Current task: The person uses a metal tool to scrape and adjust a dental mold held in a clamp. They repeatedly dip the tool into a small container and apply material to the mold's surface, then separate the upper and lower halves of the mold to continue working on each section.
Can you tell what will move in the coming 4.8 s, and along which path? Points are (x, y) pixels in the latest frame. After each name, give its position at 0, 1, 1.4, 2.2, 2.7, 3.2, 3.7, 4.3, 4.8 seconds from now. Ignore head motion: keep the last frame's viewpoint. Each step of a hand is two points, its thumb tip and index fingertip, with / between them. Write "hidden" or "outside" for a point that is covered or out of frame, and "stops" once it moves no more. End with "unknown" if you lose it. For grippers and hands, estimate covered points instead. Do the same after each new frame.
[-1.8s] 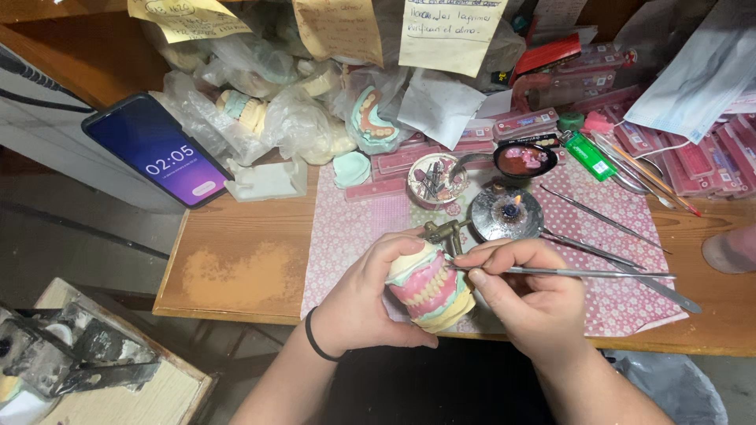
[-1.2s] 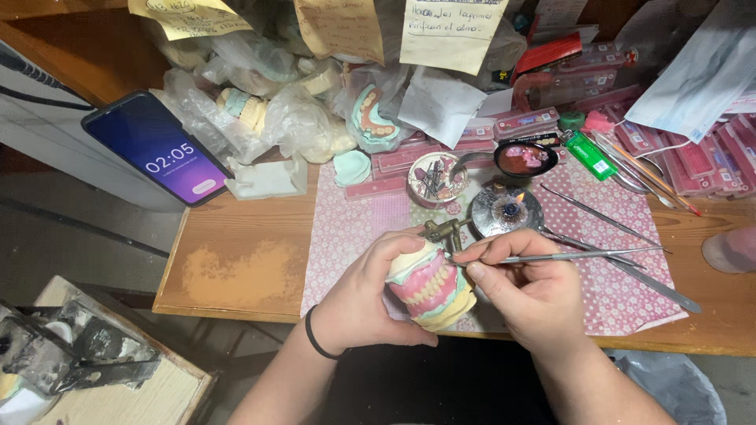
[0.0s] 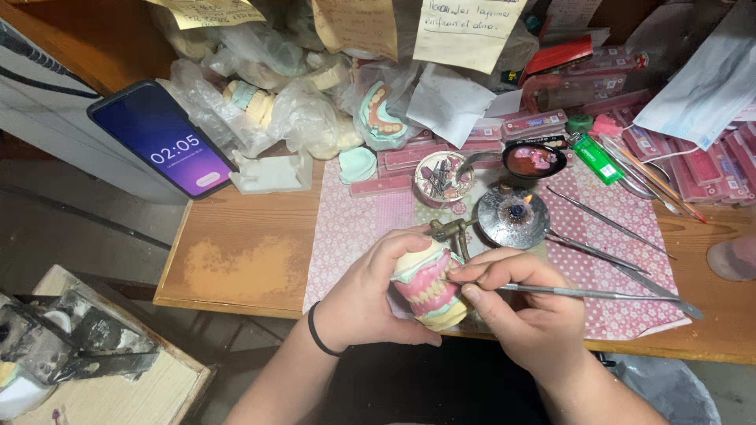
thin metal carving tool: (565, 292) (566, 285) (567, 284) (569, 288) (570, 277) (568, 300) (556, 316) (560, 313) (563, 313)

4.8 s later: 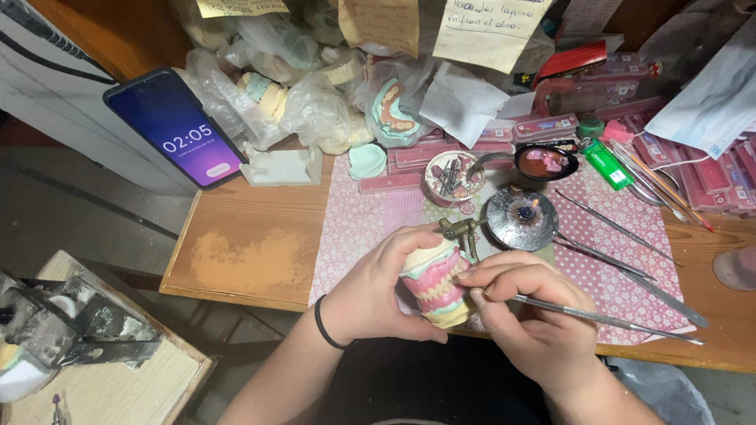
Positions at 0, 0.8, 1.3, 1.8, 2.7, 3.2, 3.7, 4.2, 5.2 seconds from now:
lower denture mold with clamp frame: (446, 302) (457, 299) (458, 298) (460, 298) (455, 295) (450, 294) (444, 321) (443, 319) (440, 314)
thin metal carving tool: (579, 314) (717, 150) (692, 119) (727, 123) (616, 213) (637, 225) stops
left hand: (442, 342)/(437, 240) (443, 342)/(439, 241) (442, 343)/(438, 241) (443, 341)/(441, 241) (440, 339)/(436, 234) (439, 322)/(432, 236) (420, 356)/(439, 242) (423, 350)/(446, 246) (422, 345)/(443, 243)
right hand: (479, 289)/(493, 301) (634, 158)/(644, 153) (607, 156)/(613, 153) (659, 140)/(667, 140) (655, 223)/(658, 214) (581, 265)/(580, 261) (576, 350)/(588, 317) (519, 399)/(528, 337) (525, 384)/(546, 336)

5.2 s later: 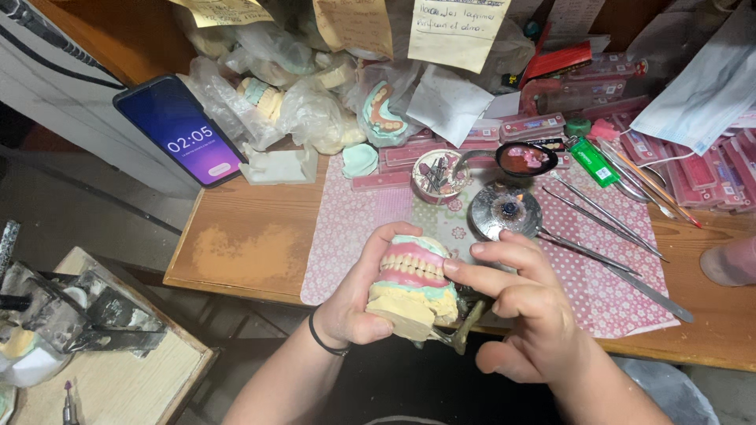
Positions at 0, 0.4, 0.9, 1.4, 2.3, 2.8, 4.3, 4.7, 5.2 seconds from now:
upper denture mold with hinge arm: (415, 254) (418, 257) (417, 256) (409, 255) (411, 252) (411, 251) (379, 219) (375, 206) (380, 218)
lower denture mold with clamp frame: (411, 300) (415, 302) (413, 301) (420, 294) (419, 285) (420, 285) (413, 279) (414, 275) (415, 286)
left hand: (391, 327)/(419, 235) (394, 329)/(423, 237) (392, 328)/(420, 237) (423, 324)/(401, 232) (417, 309)/(416, 229) (417, 331)/(417, 224) (355, 221)/(391, 177) (348, 224)/(390, 162) (411, 220)/(401, 173)
right hand: (485, 364)/(510, 322) (487, 363)/(511, 321) (488, 358)/(502, 308) (490, 269)/(492, 250) (429, 314)/(440, 250) (429, 314)/(441, 249) (432, 304)/(435, 242) (435, 302)/(436, 240) (457, 243)/(439, 224)

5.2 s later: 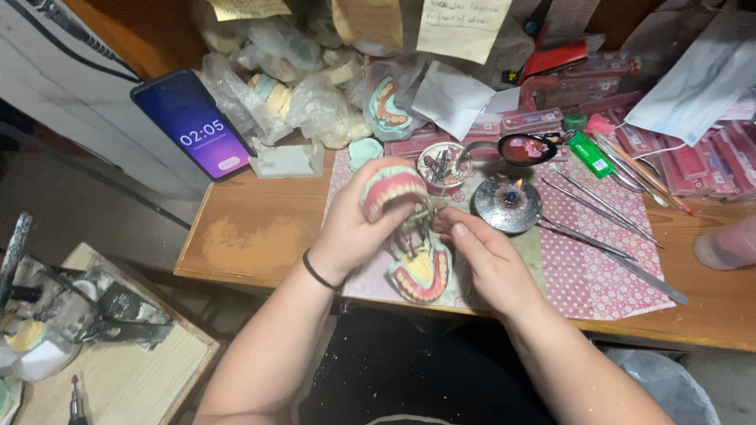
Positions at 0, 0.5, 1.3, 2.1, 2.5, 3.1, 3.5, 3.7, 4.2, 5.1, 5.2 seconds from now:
upper denture mold with hinge arm: (393, 194) (410, 243) (287, 179) (289, 195) stops
lower denture mold with clamp frame: (421, 270) (441, 295) (448, 273) (457, 266) (455, 278) (408, 244) (371, 219) (372, 221) (415, 228) (428, 235) (428, 235)
metal wax spatula: (587, 240) (587, 240) (587, 240) (587, 240) (587, 240) (587, 240) (573, 225) (592, 233) (600, 215) (575, 215) (566, 214)
left hand: (418, 204)/(409, 158) (438, 263)/(432, 207) (305, 176)/(270, 155) (314, 204)/(279, 173) (458, 334)/(444, 255) (425, 290)/(418, 221) (399, 265)/(369, 175) (399, 268)/(373, 180) (438, 278)/(425, 195) (432, 271)/(437, 207) (432, 272)/(439, 209)
right hand: (461, 228)/(443, 212) (463, 223)/(434, 226) (498, 212)/(463, 227) (528, 201)/(477, 208) (507, 212)/(466, 214) (589, 233)/(599, 229) (609, 244)/(581, 245) (617, 241)/(580, 236) (569, 214)/(570, 196) (575, 220)/(558, 209) (575, 223)/(555, 206)

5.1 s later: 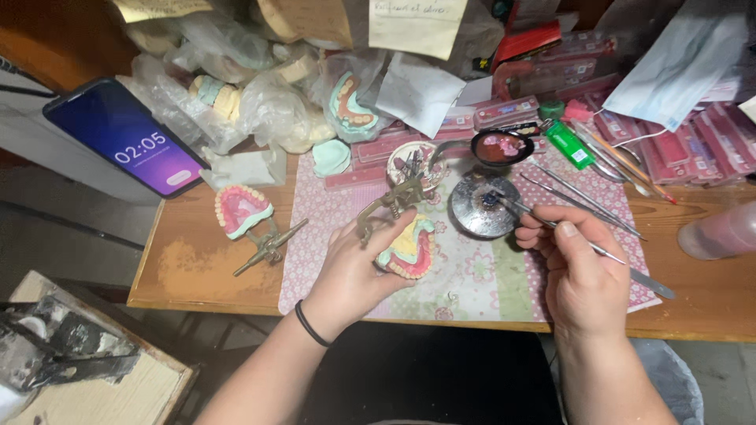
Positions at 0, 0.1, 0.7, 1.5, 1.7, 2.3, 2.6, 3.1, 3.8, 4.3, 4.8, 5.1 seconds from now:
metal wax spatula: (562, 230) (551, 230) (470, 307) (446, 319) (445, 321) (462, 314) (458, 315) (449, 317) (466, 308) (450, 315) (447, 318) (452, 310)
right hand: (560, 225)/(542, 212) (560, 228)/(539, 208) (455, 300)/(476, 311) (437, 301)/(456, 322) (435, 301)/(451, 317) (443, 298)/(462, 310) (441, 295)/(460, 310) (436, 296)/(458, 313) (444, 286)/(469, 298) (432, 292)/(451, 311) stops

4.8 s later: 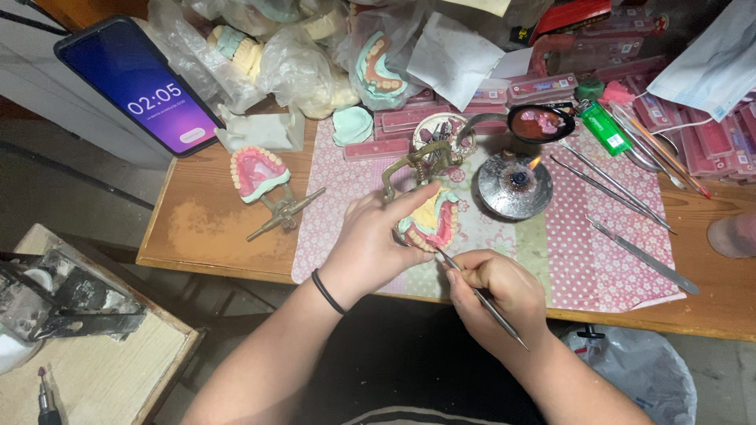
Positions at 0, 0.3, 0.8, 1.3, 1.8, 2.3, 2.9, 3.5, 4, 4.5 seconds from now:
metal wax spatula: (481, 296) (487, 287) (473, 290) (488, 291) (505, 296) (498, 296) (488, 286) (503, 289) stops
right hand: (452, 273)/(476, 291) (458, 269)/(475, 287) (450, 270)/(468, 288) (456, 264)/(467, 277) (471, 279)/(492, 292) (465, 278)/(490, 293) (460, 263)/(469, 274) (464, 272)/(481, 282) (458, 263)/(473, 271) (463, 265)/(481, 276)

